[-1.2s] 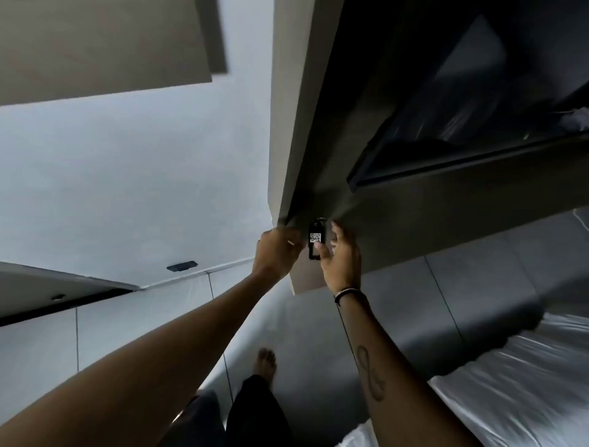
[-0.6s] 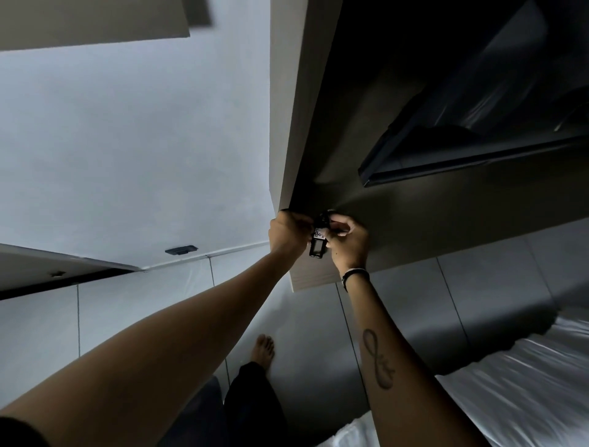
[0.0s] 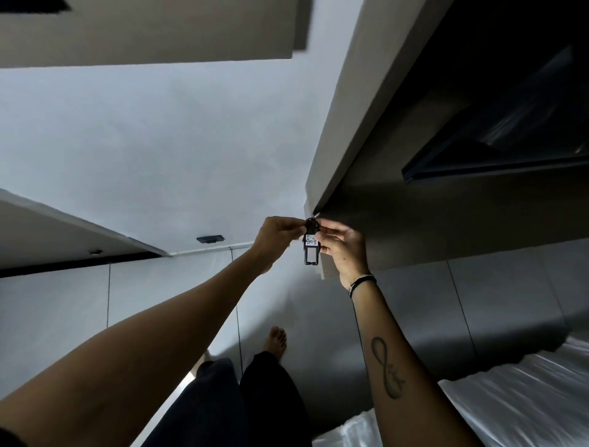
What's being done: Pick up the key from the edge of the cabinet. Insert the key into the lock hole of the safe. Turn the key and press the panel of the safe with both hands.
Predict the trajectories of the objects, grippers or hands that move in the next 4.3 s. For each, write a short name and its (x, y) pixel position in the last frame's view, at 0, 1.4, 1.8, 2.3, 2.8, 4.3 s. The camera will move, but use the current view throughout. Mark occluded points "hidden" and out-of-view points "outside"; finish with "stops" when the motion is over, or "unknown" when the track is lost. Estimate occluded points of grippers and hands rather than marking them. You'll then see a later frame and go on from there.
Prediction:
key with black QR-code fob: (312, 241) hidden hidden hidden hidden outside

